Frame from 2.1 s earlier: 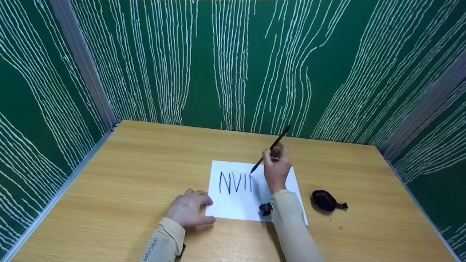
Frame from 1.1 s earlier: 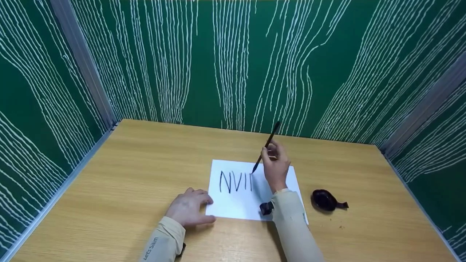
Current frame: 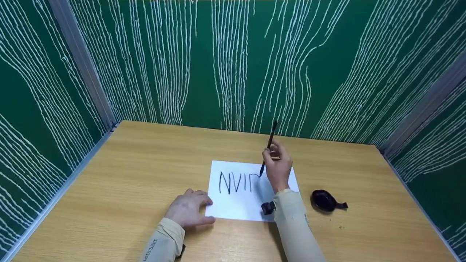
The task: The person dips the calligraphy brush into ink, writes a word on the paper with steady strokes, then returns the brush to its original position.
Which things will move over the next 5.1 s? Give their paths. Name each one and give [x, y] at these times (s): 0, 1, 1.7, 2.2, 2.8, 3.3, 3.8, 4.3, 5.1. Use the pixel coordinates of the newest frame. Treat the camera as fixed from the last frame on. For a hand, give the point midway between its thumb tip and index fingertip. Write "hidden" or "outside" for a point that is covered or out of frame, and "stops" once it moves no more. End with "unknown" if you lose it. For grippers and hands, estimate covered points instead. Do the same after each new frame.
black calligraphy brush: [268, 148] [267, 153] [261, 155] [257, 156] [260, 155] [269, 149] [281, 150] stops
right hand: [276, 143] [276, 144] [270, 147] [265, 148] [269, 146] [277, 144] [290, 145] stops

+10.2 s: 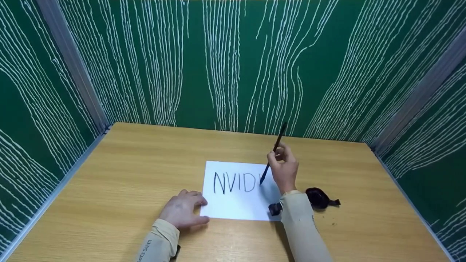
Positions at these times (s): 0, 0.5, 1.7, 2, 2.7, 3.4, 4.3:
black calligraphy brush: [273, 153] [273, 154] [272, 156] [272, 156] [272, 157] [285, 149] [283, 150]
right hand: [282, 147] [282, 147] [281, 148] [281, 148] [281, 150] [294, 145] [292, 146]

